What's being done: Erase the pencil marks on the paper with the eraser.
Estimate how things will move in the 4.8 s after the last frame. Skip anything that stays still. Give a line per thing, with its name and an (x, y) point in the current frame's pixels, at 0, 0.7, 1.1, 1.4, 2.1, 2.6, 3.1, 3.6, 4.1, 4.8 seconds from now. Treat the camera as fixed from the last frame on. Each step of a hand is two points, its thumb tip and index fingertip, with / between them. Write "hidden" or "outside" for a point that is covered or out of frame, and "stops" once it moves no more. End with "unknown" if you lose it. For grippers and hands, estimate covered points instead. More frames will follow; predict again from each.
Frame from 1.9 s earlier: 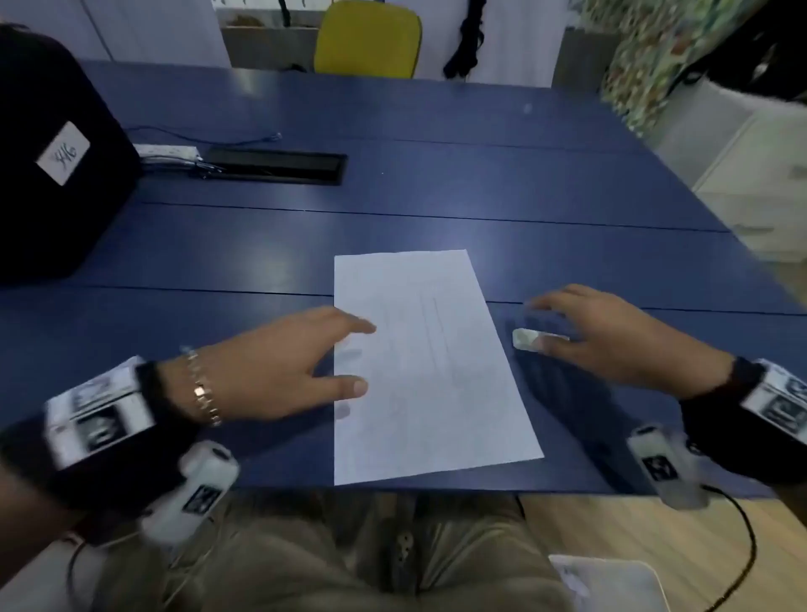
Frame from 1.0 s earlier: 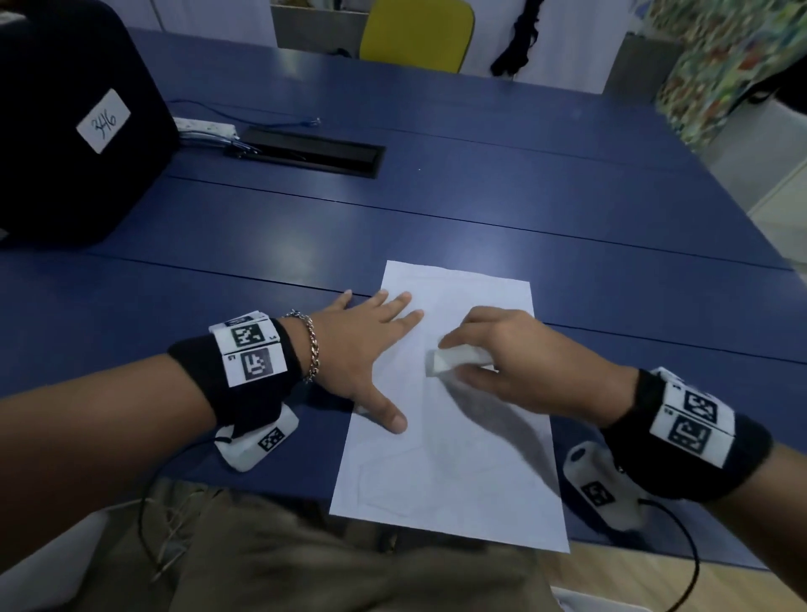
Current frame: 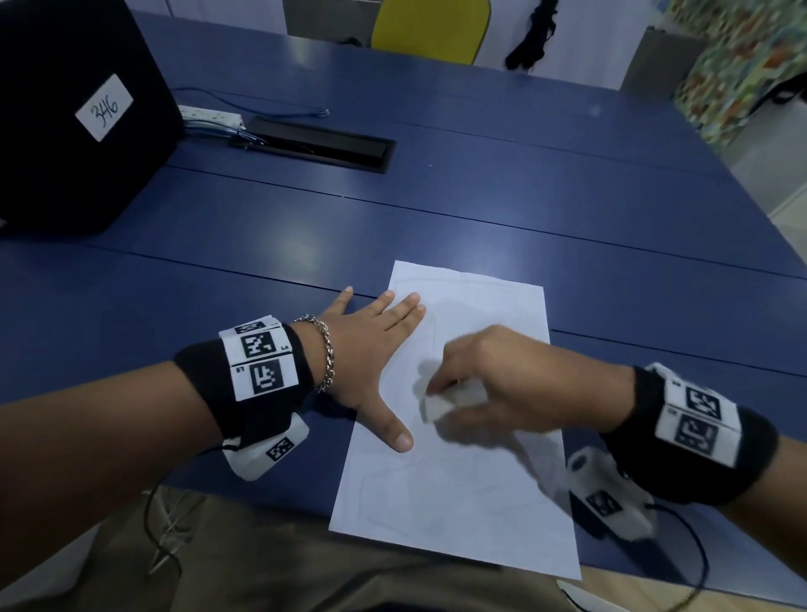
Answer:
white eraser: (453, 400) (502, 389) (501, 388) (466, 372) (451, 444) (450, 392) (458, 381) (455, 450) (456, 378) (511, 400)
left hand: (408, 445)/(418, 306) (390, 411)/(417, 302) (393, 414)/(420, 306) (388, 463)/(429, 326) (384, 469)/(427, 325) (385, 469)/(426, 322) (385, 472)/(427, 322) (383, 472)/(427, 323) (386, 472)/(427, 323) (407, 444)/(430, 308)
right hand: (442, 419)/(429, 391) (494, 403)/(491, 389) (494, 403)/(491, 390) (459, 385)/(451, 370) (448, 466)/(442, 447) (446, 415)/(436, 400) (447, 402)/(440, 389) (446, 476)/(442, 454) (443, 402)/(438, 382) (499, 415)/(488, 396)

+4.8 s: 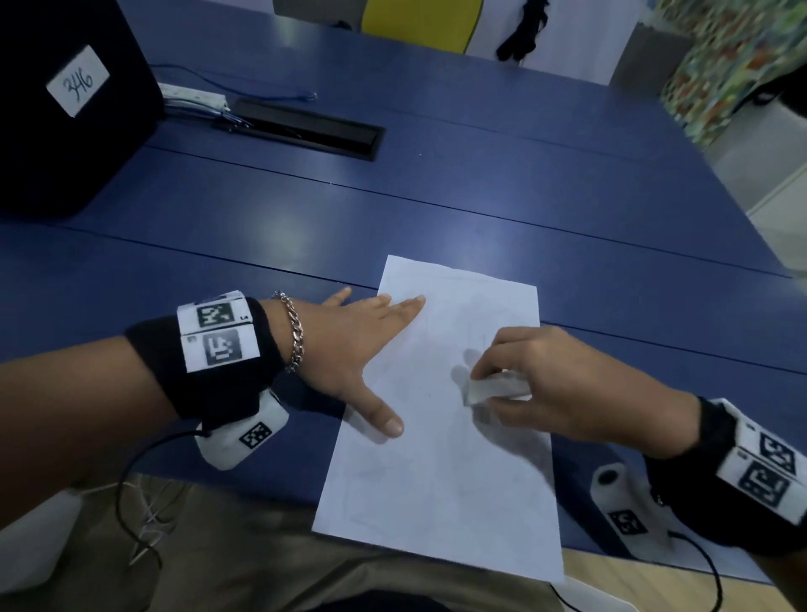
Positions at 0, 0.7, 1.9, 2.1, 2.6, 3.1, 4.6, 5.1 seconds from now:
white eraser: (498, 389) (449, 321) (445, 352) (443, 326) (444, 300) (463, 335) (447, 302) (443, 324)
left hand: (394, 432)/(419, 297) (401, 402)/(414, 280) (402, 403)/(415, 281) (401, 404)/(416, 280) (401, 405)/(417, 281) (399, 406)/(427, 291) (404, 404)/(416, 279) (404, 405)/(416, 279)
right hand: (486, 403)/(476, 384) (444, 335)/(431, 321) (434, 372)/(423, 352) (432, 345)/(424, 327) (442, 315)/(430, 304) (456, 351)/(444, 335) (449, 320)/(429, 307) (448, 336)/(429, 326)

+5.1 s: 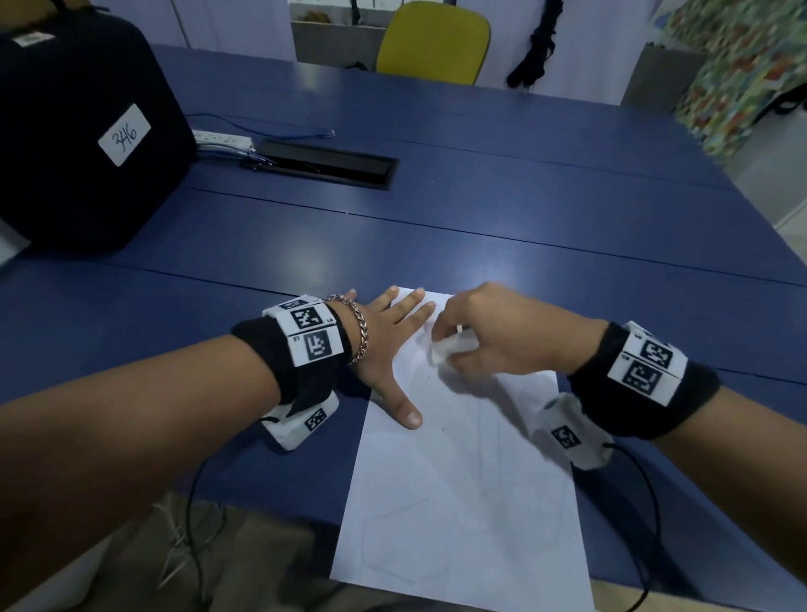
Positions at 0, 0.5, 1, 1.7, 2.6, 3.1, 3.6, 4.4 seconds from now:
white paper sheet with pencil marks: (464, 440) (465, 441) (480, 412) (454, 405) stops
white eraser: (454, 346) (462, 395) (525, 430) (448, 369) (422, 398) (425, 370) (418, 413) (413, 370)
left hand: (417, 426)/(427, 301) (415, 424)/(426, 303) (415, 393)/(408, 314) (382, 421)/(419, 320) (376, 439)/(415, 322) (376, 441)/(414, 325) (376, 439)/(415, 323) (376, 438)/(402, 313)
right hand: (458, 357)/(440, 347) (459, 411)/(453, 398) (514, 443)/(503, 418) (438, 381)/(423, 363) (420, 415)/(407, 409) (426, 388)/(408, 384) (415, 432)/(404, 423) (413, 385)/(402, 380)

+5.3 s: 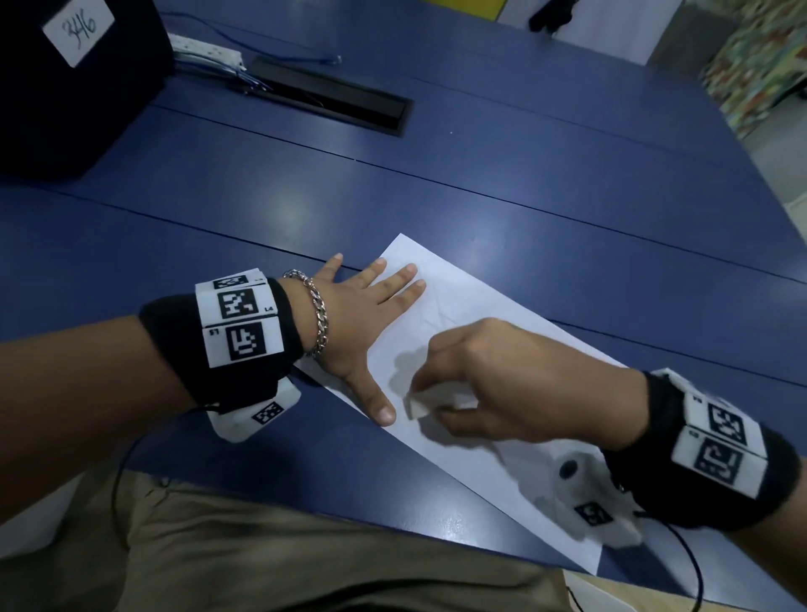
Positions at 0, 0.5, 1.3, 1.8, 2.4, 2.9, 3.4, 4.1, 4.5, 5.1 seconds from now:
white paper sheet with pencil marks: (470, 387) (477, 393) (475, 391) (476, 391) (476, 393) (476, 391) (478, 402) stops
white eraser: (441, 399) (496, 363) (441, 384) (446, 406) (453, 412) (456, 369) (482, 376) (427, 359) (426, 345) (436, 416)
left hand: (387, 422)/(414, 281) (391, 421)/(430, 309) (383, 430)/(431, 310) (383, 431)/(430, 311) (381, 432)/(430, 311) (382, 433)/(430, 307) (385, 419)/(419, 297) (374, 420)/(414, 297) stops
right hand: (436, 419)/(418, 400) (484, 381)/(471, 361) (435, 408)/(430, 391) (437, 427)/(434, 406) (446, 433)/(439, 414) (448, 391)/(442, 375) (474, 396)/(467, 377) (420, 383)/(409, 357) (422, 368)/(410, 345) (424, 441)/(414, 413)

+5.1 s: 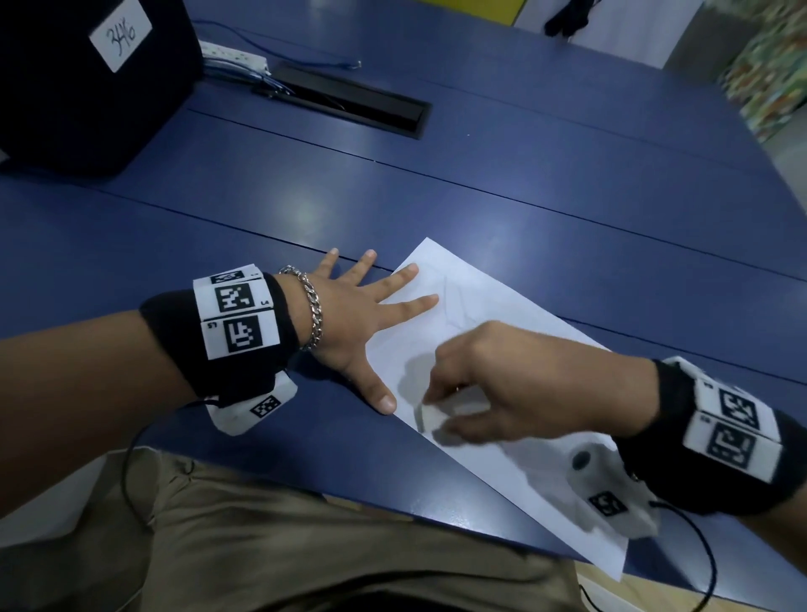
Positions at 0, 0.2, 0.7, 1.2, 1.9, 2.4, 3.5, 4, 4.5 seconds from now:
white paper sheet with pencil marks: (490, 392) (491, 391) (531, 413) (509, 432) (510, 429) (504, 437) stops
white eraser: (454, 408) (519, 343) (606, 415) (569, 414) (473, 322) (471, 312) (465, 328) (467, 297) (467, 332)
left hand: (390, 413)/(431, 297) (390, 415)/(430, 297) (421, 345)/(425, 247) (437, 377)/(436, 269) (439, 375)/(445, 259) (437, 386)/(445, 259) (442, 371)/(454, 270) stops
right hand: (442, 431)/(432, 405) (503, 363)/(487, 341) (590, 434)/(602, 423) (553, 439)/(536, 412) (466, 341)/(451, 323) (463, 327)/(451, 309) (460, 342)/(442, 324) (457, 314)/(445, 294) (462, 344)/(447, 325)

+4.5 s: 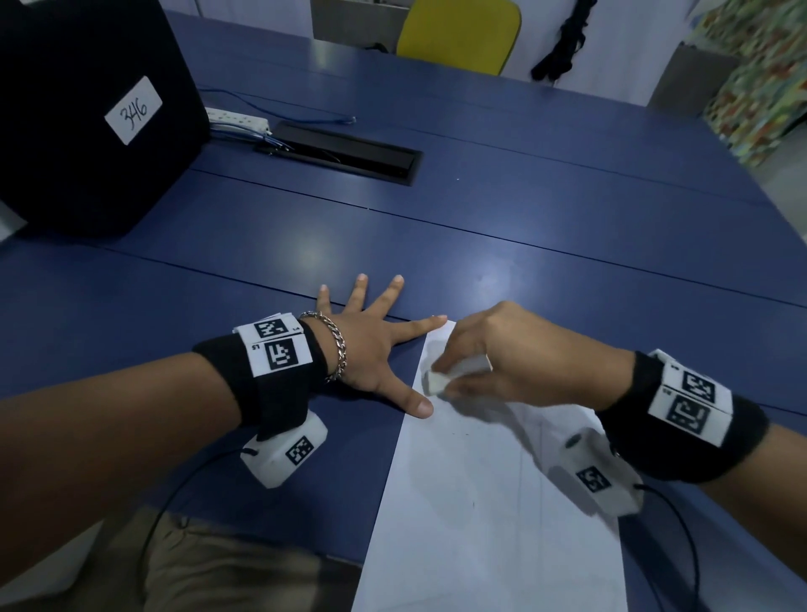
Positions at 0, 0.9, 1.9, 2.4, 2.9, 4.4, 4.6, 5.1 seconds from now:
white paper sheet with pencil marks: (501, 481) (500, 488) (565, 479) (559, 467) (554, 465) (572, 507) stops
white eraser: (458, 375) (514, 404) (668, 472) (455, 455) (441, 426) (454, 434) (450, 459) (458, 461)
left hand: (433, 417)/(444, 315) (433, 416)/(444, 316) (405, 497)/(449, 421) (394, 519)/(438, 370) (391, 523)/(437, 369) (413, 530)/(438, 359) stops
right hand: (453, 388)/(438, 369) (503, 422)/(487, 398) (651, 495)/(639, 472) (451, 480)/(437, 453) (436, 451)/(428, 439) (455, 453)/(441, 434) (442, 482)/(431, 463) (447, 484)/(437, 461)

